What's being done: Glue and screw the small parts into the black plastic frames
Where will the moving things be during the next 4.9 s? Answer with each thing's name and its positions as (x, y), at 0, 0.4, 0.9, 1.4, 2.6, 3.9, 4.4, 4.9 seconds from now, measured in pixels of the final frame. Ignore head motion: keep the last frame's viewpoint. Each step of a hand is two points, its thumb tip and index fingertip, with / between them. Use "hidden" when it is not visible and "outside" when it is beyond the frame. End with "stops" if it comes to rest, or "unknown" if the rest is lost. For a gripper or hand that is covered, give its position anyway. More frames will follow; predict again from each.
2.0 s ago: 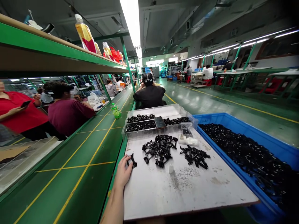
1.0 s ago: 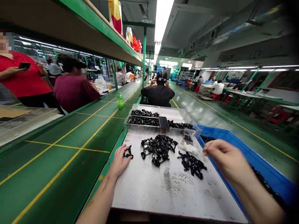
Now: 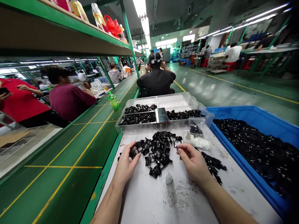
black plastic frame: (134, 151) (166, 154) (168, 162) (170, 167) (169, 160) (153, 150) (151, 151) (151, 147)
left hand: (138, 152)/(136, 142) (167, 159)/(164, 144) (161, 163)/(166, 162) (164, 169)/(167, 168) (158, 163)/(160, 163) (152, 154)/(147, 153) (151, 153)/(146, 152) (151, 151)/(148, 145)
right hand: (179, 148)/(176, 148) (175, 154)/(174, 151) (176, 166)/(171, 165) (172, 166)/(175, 171) (181, 158)/(178, 155) unknown

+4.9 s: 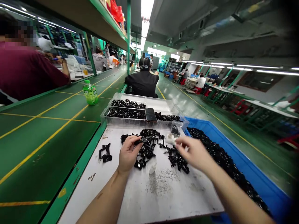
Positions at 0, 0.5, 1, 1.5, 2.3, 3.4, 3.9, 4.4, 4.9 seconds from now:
black plastic frame: (143, 141) (145, 144) (152, 149) (150, 144) (152, 150) (158, 149) (154, 154) (149, 147) (150, 147)
small black plastic strip: hidden (162, 146) (172, 141) (161, 146) (162, 143) (162, 140) (156, 148) stops
left hand: (143, 144)/(140, 139) (146, 145)/(143, 141) (150, 149)/(149, 143) (149, 146)/(144, 138) (155, 152)/(153, 150) (148, 149)/(152, 143) (153, 149)/(151, 139) (150, 145)/(146, 144) (153, 149)/(147, 139)
right hand: (175, 145)/(174, 143) (165, 148)/(162, 148) (174, 142)/(174, 140) (163, 150)/(165, 147) (163, 149)/(165, 143) (160, 143)/(163, 141) (156, 148)/(158, 147) (159, 150)/(161, 149) (159, 149)/(162, 147)

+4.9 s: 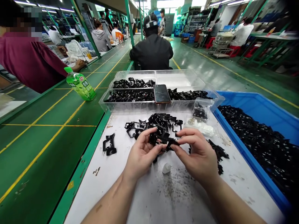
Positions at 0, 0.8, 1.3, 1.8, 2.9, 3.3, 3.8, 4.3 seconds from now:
black plastic frame: (159, 141) (158, 143) (159, 142) (150, 137) (146, 133) stops
small black plastic strip: (173, 142) (177, 139) (185, 140) (237, 109) hidden hidden hidden hidden
clear zip bag of black parts: (200, 110) (200, 110) (200, 110) (200, 110) (200, 110) (200, 105) (205, 111) (205, 105)
left hand: (163, 144)/(155, 129) (159, 141)/(154, 132) (160, 142)/(155, 132) (152, 134)/(146, 127) (147, 132)/(143, 125) stops
right hand: (174, 144)/(178, 144) (178, 144)/(175, 139) (186, 144)/(189, 129) (243, 102)/(261, 94) (207, 103)/(208, 105) (209, 98)/(211, 100) (215, 108)/(214, 110) (217, 98)/(213, 101)

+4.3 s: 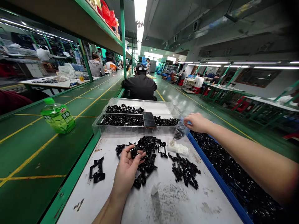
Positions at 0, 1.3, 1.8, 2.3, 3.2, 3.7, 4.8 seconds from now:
black plastic frame: (137, 154) (142, 156) (142, 157) (143, 156) (149, 160) (150, 161) (152, 163)
small black plastic strip: hidden hidden (179, 171) (177, 152) (162, 162) (157, 159) (155, 161)
left hand: (139, 151)/(134, 146) (144, 156)/(139, 147) (147, 156)/(141, 149) (147, 157)/(141, 149) (150, 161)/(145, 151) (151, 161)/(145, 153) (154, 168)/(150, 156)
right hand: (187, 125)/(185, 127) (175, 178)/(173, 167) (177, 173)/(177, 171) (176, 157)/(178, 154) (161, 166)/(167, 164) (160, 162)/(160, 159) (160, 162)/(160, 163)

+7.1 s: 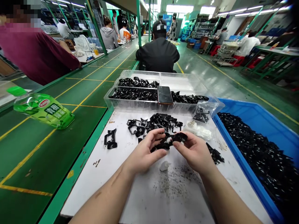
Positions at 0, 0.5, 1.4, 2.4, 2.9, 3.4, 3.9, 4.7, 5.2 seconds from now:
black plastic frame: (169, 141) (166, 142) (156, 138) (162, 146) stops
small black plastic strip: (171, 138) (169, 138) (159, 136) (166, 144) stops
small white glue bottle: (164, 167) (164, 167) (164, 167) (203, 151) (200, 150) (198, 151) stops
left hand: (168, 150)/(165, 130) (168, 154)/(165, 128) (159, 143)/(155, 127) (167, 156)/(165, 131) stops
right hand: (173, 142)/(172, 139) (167, 143)/(167, 143) (172, 175)/(165, 161) (199, 150)/(203, 142) (196, 149)/(200, 143) (192, 151)/(196, 143) (190, 151)/(194, 143) (190, 153)/(194, 147) (190, 155)/(194, 147)

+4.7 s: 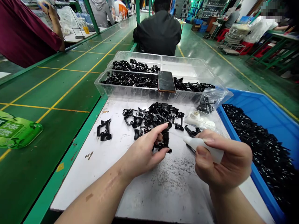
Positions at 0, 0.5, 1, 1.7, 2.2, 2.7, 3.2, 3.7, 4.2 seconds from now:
small white glue bottle: (205, 148) (206, 148) (206, 149) (209, 149) (208, 149) (204, 151) (200, 154) stops
left hand: (165, 149)/(167, 124) (165, 149)/(168, 124) (165, 149)/(167, 124) (165, 149)/(167, 125) (165, 149)/(168, 125) (161, 144)/(161, 118) stops

